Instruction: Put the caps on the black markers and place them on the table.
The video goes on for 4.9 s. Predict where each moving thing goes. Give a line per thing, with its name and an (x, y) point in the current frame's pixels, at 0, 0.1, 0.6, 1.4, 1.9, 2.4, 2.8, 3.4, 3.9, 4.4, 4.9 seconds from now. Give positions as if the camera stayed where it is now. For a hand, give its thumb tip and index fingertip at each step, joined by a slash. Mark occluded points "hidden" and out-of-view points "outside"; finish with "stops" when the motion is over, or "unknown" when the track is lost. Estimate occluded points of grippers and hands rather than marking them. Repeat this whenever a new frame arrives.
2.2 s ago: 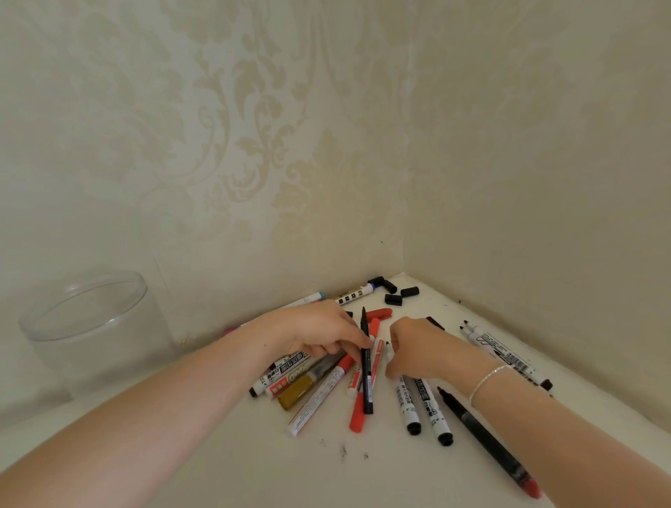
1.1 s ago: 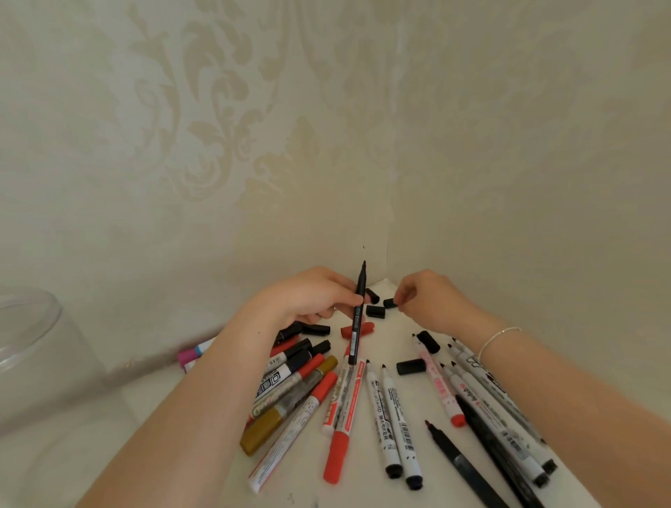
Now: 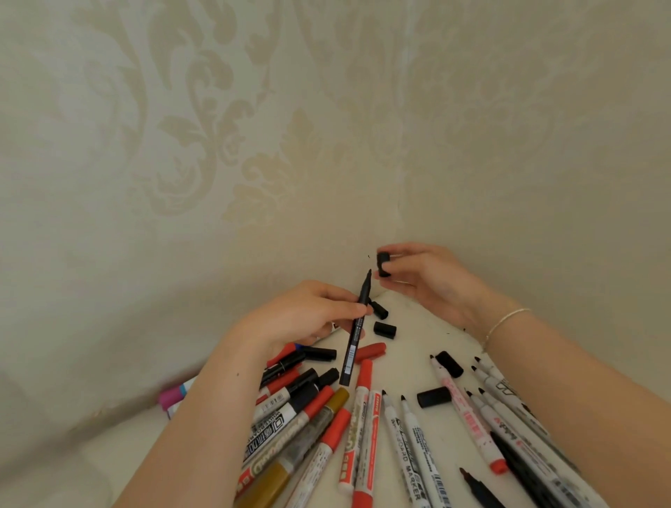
thin black marker: (355, 329) (357, 328) (357, 306) (347, 323) (311, 318) (298, 304) (305, 306) (308, 300) (322, 271) (263, 338) (279, 343)
short black cap: (384, 264) (386, 253) (394, 295) (382, 304) (386, 311) (389, 316) stops
slim black cap: hidden hidden hidden hidden hidden (339, 304) (361, 243) (337, 261) (335, 259) (304, 321) (290, 335)
left hand: (367, 306)/(373, 312) (367, 306)/(376, 312) (357, 287)/(365, 294) (364, 298)/(359, 305) (333, 294)/(330, 290) (320, 282)/(320, 279) (331, 286)/(330, 284) (333, 274)/(338, 279) (339, 270)/(334, 250) (299, 335)/(293, 324) (271, 363)/(266, 335)
right hand: (383, 269)/(374, 254) (383, 254)/(378, 245) (366, 280)/(363, 291) (341, 293)/(330, 297) (387, 325)/(381, 319) (342, 312)/(338, 307) (359, 239)/(363, 231) (339, 256)/(340, 254) (344, 249)/(341, 256) (348, 288)/(348, 298) (383, 308)/(373, 309)

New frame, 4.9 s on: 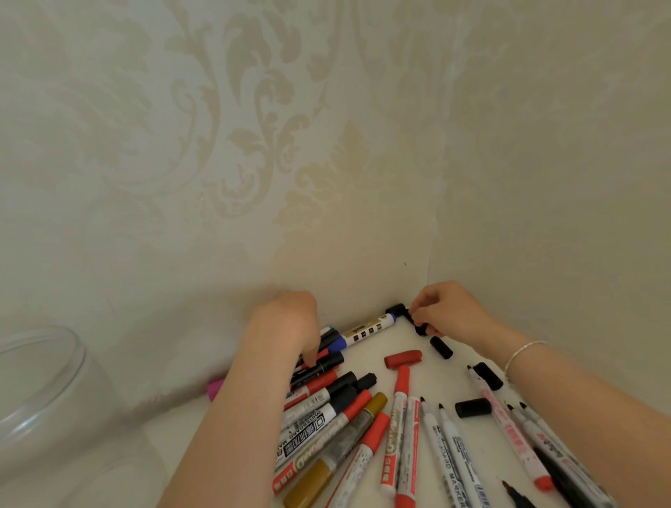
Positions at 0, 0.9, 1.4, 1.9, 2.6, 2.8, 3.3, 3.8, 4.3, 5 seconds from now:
thin black marker: (321, 344) (367, 341) hidden hidden (380, 352) (380, 352) hidden hidden hidden hidden
slim black cap: (329, 336) (377, 335) hidden hidden (406, 333) (406, 333) hidden hidden hidden hidden
black marker with red end: (519, 495) (519, 495) (519, 495) (519, 495) (519, 495) outside (479, 369) (470, 344) (469, 311) (465, 320)
red cap: (403, 359) (403, 359) (403, 359) (403, 359) (403, 359) (403, 359) (407, 357) (411, 354) (412, 294) (420, 294)
left hand: (310, 362)/(304, 336) (351, 335)/(359, 331) (410, 364)/(398, 358) (423, 351)/(414, 343) outside outside (480, 383)/(488, 348) (420, 352)/(398, 354) (410, 291)/(418, 288) (413, 290)/(410, 289)
right hand: (420, 315)/(410, 316) (429, 323)/(422, 323) (453, 324)/(443, 326) (501, 357)/(491, 357) (544, 402)/(533, 396) (545, 403)/(532, 400) (505, 400)/(482, 379) (488, 363)/(476, 358) (490, 330)/(476, 323) (478, 333)/(467, 327)

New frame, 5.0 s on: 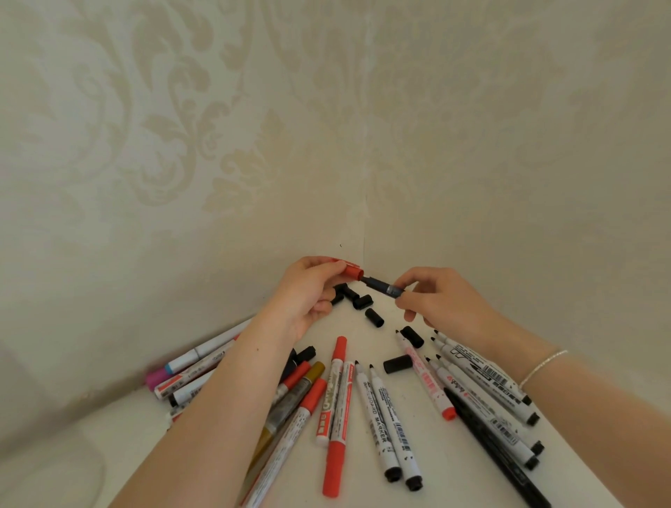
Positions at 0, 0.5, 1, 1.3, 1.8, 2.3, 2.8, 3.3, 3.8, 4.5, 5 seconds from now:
black marker with red end: (388, 288) (390, 292) (385, 284) (361, 287) (319, 335) (322, 338) (326, 341) (332, 347) stops
red cap: (349, 269) (354, 292) (343, 268) (336, 254) (330, 307) hidden hidden hidden hidden hidden hidden
thick black marker: (497, 448) (497, 448) (497, 448) (497, 448) (497, 448) (497, 448) (487, 448) (453, 332) (439, 316) (433, 309) (403, 302)
black cap: hidden hidden hidden hidden hidden hidden hidden (379, 289) (375, 287) (376, 271) (385, 295)
left hand: (343, 266)/(341, 265) (364, 282)/(371, 300) (374, 280)/(371, 291) (347, 262)/(350, 269) (336, 313)/(317, 311) (367, 315)/(352, 320) (393, 328)/(377, 332) (392, 296)/(396, 295) (386, 305)/(380, 291) (373, 265)/(384, 272) (387, 295)/(394, 293)
right hand: (397, 298)/(387, 293) (386, 297)/(382, 295) (369, 289)/(367, 288) (364, 300)/(346, 278) (422, 326)/(408, 323) (462, 393)/(469, 372) (463, 423)/(464, 394) (436, 319)/(443, 306) (418, 308)/(407, 294) (412, 300)/(401, 288) (397, 303)/(388, 295)

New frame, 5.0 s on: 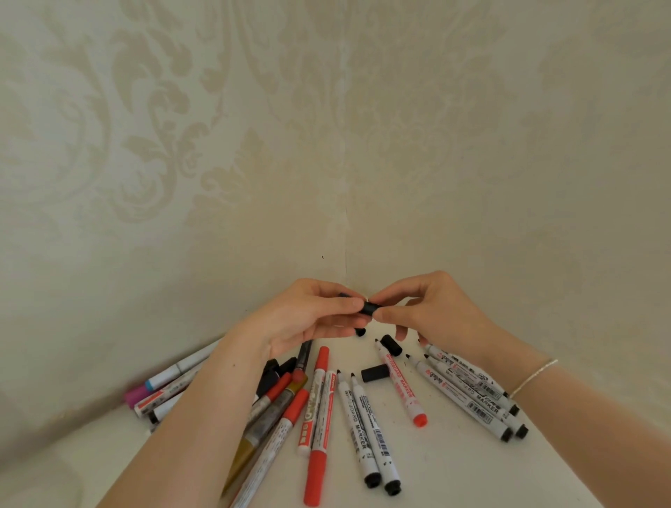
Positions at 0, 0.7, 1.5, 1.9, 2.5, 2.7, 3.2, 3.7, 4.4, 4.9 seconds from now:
thick black marker: (380, 311) (324, 291) (282, 336) (261, 358) stops
black cap: (362, 306) (301, 257) hidden hidden (296, 337) stops
pink and white marker: (402, 382) (402, 382) (405, 354) (431, 323) (424, 314) (412, 308) (401, 315) (386, 312) (395, 313) (385, 316)
long black cap: (375, 373) (375, 373) (375, 373) (375, 373) (374, 359) (361, 316) (349, 300) (353, 301) (346, 300) (339, 310)
small black cap: (360, 331) (360, 331) (360, 331) (360, 331) (382, 329) (378, 334) stops
left hand: (364, 305)/(372, 303) (316, 255)/(317, 258) (302, 315)/(302, 321) (353, 331)/(373, 312) (390, 347)/(389, 344) (368, 313)/(371, 306) (364, 309)/(365, 291) (366, 315)/(376, 300) (363, 303)/(363, 303) (355, 333)/(355, 317)
right hand: (373, 313)/(365, 306) (391, 312)/(378, 305) (396, 355)/(398, 340) (422, 318)/(417, 323) (416, 305)/(409, 313) (409, 302)/(384, 294) (395, 309)/(374, 308) (381, 312)/(373, 314) (392, 316)/(392, 317) (380, 344)/(393, 327)

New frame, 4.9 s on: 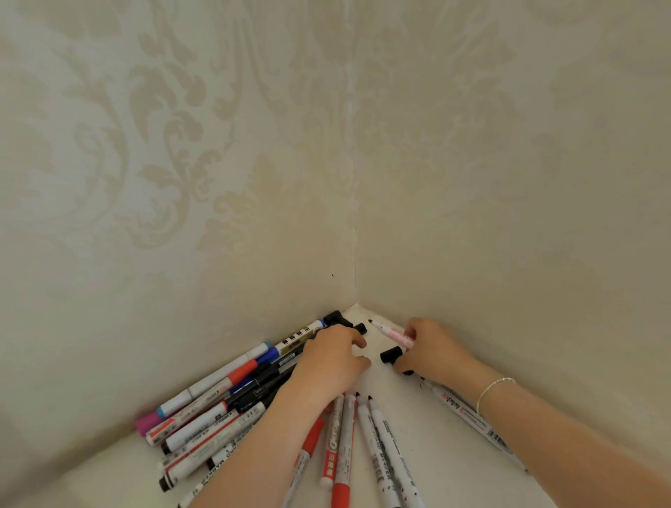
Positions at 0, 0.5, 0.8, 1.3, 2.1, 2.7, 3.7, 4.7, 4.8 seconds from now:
pink and white marker: (398, 336) (408, 308) (404, 324) (390, 327) (367, 312) (261, 354) (228, 423) stops
long black cap: (353, 332) (346, 342) (342, 348) stops
wide black cap: (406, 369) (383, 331) (347, 307) (337, 299) (349, 299) (294, 301) (292, 368) hidden hidden
small black cap: (391, 355) (391, 355) (391, 355) (391, 355) (391, 355) (391, 355) (391, 355) (368, 303) (366, 309)
white marker with black end: (499, 422) (499, 422) (499, 422) (499, 422) (499, 422) (499, 422) (444, 399) (426, 348) (426, 349)
left hand: (368, 354)/(367, 336) (382, 317)/(392, 314) (344, 297)/(353, 295) (335, 292)/(343, 296) (365, 302)/(356, 283) (300, 312)/(303, 291) (379, 340)/(393, 311) (367, 308)/(375, 302) (365, 310)/(373, 307)
right hand: (394, 365)/(407, 348) (376, 326)/(377, 315) (386, 309)/(373, 304) (382, 313)/(365, 310) (363, 302)/(362, 308) (417, 326)/(404, 318) (411, 366)/(432, 371) (395, 322)/(384, 316) (394, 328)/(383, 320)

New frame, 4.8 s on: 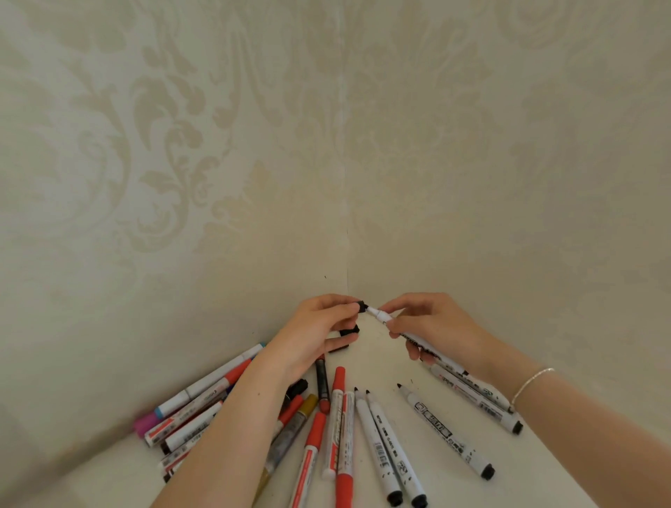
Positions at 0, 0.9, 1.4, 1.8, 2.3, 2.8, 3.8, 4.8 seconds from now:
long black cap: (340, 348) (340, 348) (340, 348) (340, 348) (340, 348) (340, 348) (342, 348) (338, 311)
small black cap: (360, 307) (344, 300) (345, 300) (343, 302) (299, 270) hidden hidden hidden
white marker with black end: (416, 342) (392, 334) (371, 317) (370, 319) (327, 310) (326, 342) (324, 403) (324, 403)
white marker with black end: (446, 432) (446, 432) (446, 432) (446, 432) (446, 432) (402, 381) (394, 350) (367, 333)
left hand: (358, 308)/(366, 305) (342, 290)/(351, 297) (352, 291)/(358, 286) (361, 303)/(359, 297) (312, 278)/(300, 264) (305, 342)/(311, 331) (332, 346)/(351, 324) (337, 300)/(337, 297)
right hand: (386, 325)/(376, 317) (373, 322)/(360, 311) (368, 320)/(364, 312) (369, 326)/(360, 321) (363, 356)/(373, 325) (385, 356)/(386, 352) (377, 329)/(373, 329) (365, 330)/(358, 333)

